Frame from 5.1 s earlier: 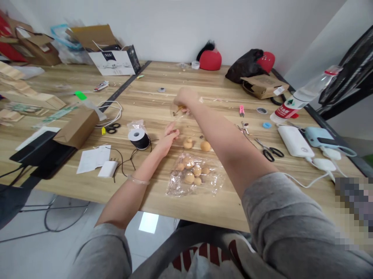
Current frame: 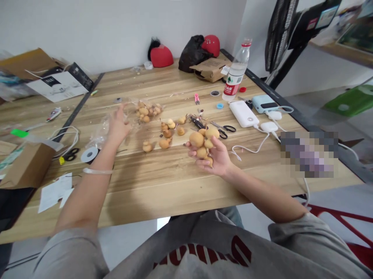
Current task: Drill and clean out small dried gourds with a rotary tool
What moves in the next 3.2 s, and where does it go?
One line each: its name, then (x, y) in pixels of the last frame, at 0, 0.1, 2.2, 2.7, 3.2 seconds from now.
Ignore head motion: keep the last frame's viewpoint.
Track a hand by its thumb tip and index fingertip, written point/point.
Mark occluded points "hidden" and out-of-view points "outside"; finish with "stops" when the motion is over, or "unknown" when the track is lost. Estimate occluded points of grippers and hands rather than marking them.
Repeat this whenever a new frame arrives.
large clear bag of gourds: (147, 112) (147, 112) (134, 76) (143, 68) (143, 69)
crinkled clear plastic bag: (106, 129) (104, 131) (51, 135) stops
right hand: (208, 135)/(194, 139) (208, 138)/(195, 138) (109, 14)/(118, 38) outside/(122, 16) outside/(111, 11)

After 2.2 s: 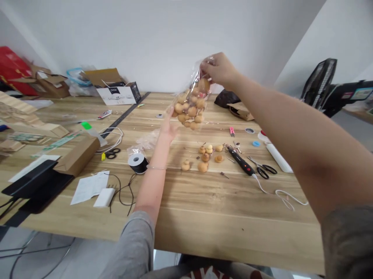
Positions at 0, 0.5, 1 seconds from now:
large clear bag of gourds: (192, 102) (206, 99) (206, 100)
right hand: (207, 65)/(204, 79) (226, 42)/(219, 68) (212, 54)/(215, 65)

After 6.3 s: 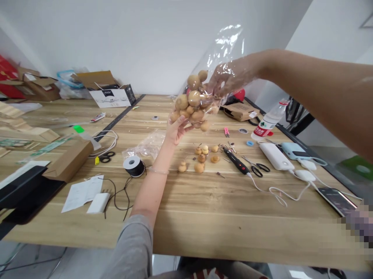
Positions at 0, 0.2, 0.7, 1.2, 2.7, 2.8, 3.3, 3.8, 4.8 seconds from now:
large clear bag of gourds: (198, 95) (197, 96) (199, 100) (196, 101) (187, 110) (188, 106) (190, 107) (190, 102) (191, 136)
small dried gourd with thin stem: hidden hidden hidden hidden (184, 64) (188, 55) (198, 57) (202, 63) (205, 115)
left hand: (186, 115)/(181, 110) (183, 112)/(181, 110) (181, 112)/(189, 113) (192, 117)/(184, 107) (185, 119)/(197, 119) (181, 114)/(196, 116) (170, 105)/(197, 108) (189, 118)/(192, 115) (183, 125)/(180, 121)
right hand: (215, 103)/(213, 102) (218, 101)/(213, 100) (195, 93)/(196, 96) (206, 91)/(205, 94) (192, 62)/(185, 59) (193, 55)/(187, 51) (200, 54)/(198, 50) (201, 60)/(202, 58) (211, 115)/(211, 113)

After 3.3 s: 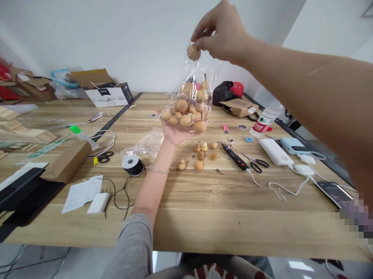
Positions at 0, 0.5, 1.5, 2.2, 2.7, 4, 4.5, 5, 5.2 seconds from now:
large clear bag of gourds: (188, 104) (187, 99) (190, 133) stops
crinkled clear plastic bag: (149, 143) (149, 143) (149, 143) (149, 143) (149, 143) (149, 143) (155, 146) (160, 130) (158, 132)
small dried gourd with thin stem: (194, 51) (198, 58) (203, 112) (214, 186) (205, 179) (238, 179) (240, 176) (245, 173) (242, 175)
left hand: (167, 103)/(194, 105) (187, 115)/(190, 112) (181, 123)/(178, 118) (226, 190)/(222, 190) (204, 174)/(206, 172) (167, 127)/(161, 128) (150, 131)/(151, 125) (154, 122)/(164, 116) (158, 120)/(163, 118)
right hand: (196, 49)/(194, 44) (197, 55)/(198, 53) (209, 112)/(208, 110) (260, 205)/(263, 205) unknown

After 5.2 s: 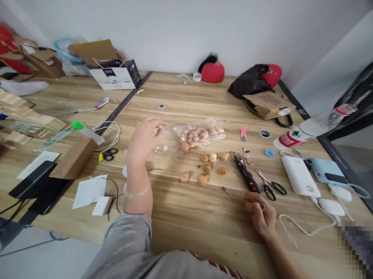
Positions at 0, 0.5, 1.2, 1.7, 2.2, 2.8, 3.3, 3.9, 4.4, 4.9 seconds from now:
large clear bag of gourds: (198, 136) (198, 136) (199, 133) (185, 113) (187, 101) (195, 123) stops
crinkled clear plastic bag: (161, 141) (164, 146) (162, 147) (159, 144) (158, 142) (165, 145) (169, 149) (170, 154) (174, 148) (188, 139)
small dried gourd with thin stem: (251, 206) (254, 172) (229, 118) (209, 73) (213, 49) (241, 135) (240, 150) (247, 139) (243, 157) (245, 147)
left hand: (161, 130)/(168, 126) (160, 136)/(162, 132) (157, 135)/(160, 134) (151, 133)/(154, 131) (148, 130)/(151, 128) (158, 138)/(162, 130) (175, 132)/(168, 134) (162, 141)/(170, 132) (167, 134)/(173, 136) (177, 136)/(182, 130)
right hand: (253, 202)/(244, 202) (248, 158)/(247, 166) (220, 119)/(222, 117) (192, 81)/(195, 82) (194, 61)/(199, 55) (244, 115)/(238, 124) (245, 145)/(248, 143) (252, 140)/(262, 133) (250, 162)/(257, 144) (247, 144)/(241, 141)

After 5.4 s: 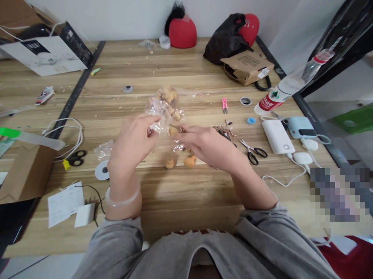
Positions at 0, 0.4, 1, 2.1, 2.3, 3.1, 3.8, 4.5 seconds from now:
crinkled clear plastic bag: (161, 118) (167, 129) (141, 116) hidden hidden (142, 116) (145, 116) (155, 122)
small dried gourd with thin stem: (175, 130) (169, 142) (151, 132) hidden hidden (147, 130) (149, 129) (158, 135)
plump dried gourd: (190, 161) (190, 161) hidden (197, 136) (199, 132) (203, 123) stops
left hand: (151, 131)/(161, 120) (148, 129)/(153, 118) (127, 117)/(124, 101) unknown
right hand: (188, 139)/(170, 142) (202, 135)/(184, 139) (193, 164)/(189, 168) (197, 138)/(187, 129) (202, 132)/(186, 125) (204, 126)/(200, 122) (210, 136)/(207, 135) (215, 150)/(218, 143)

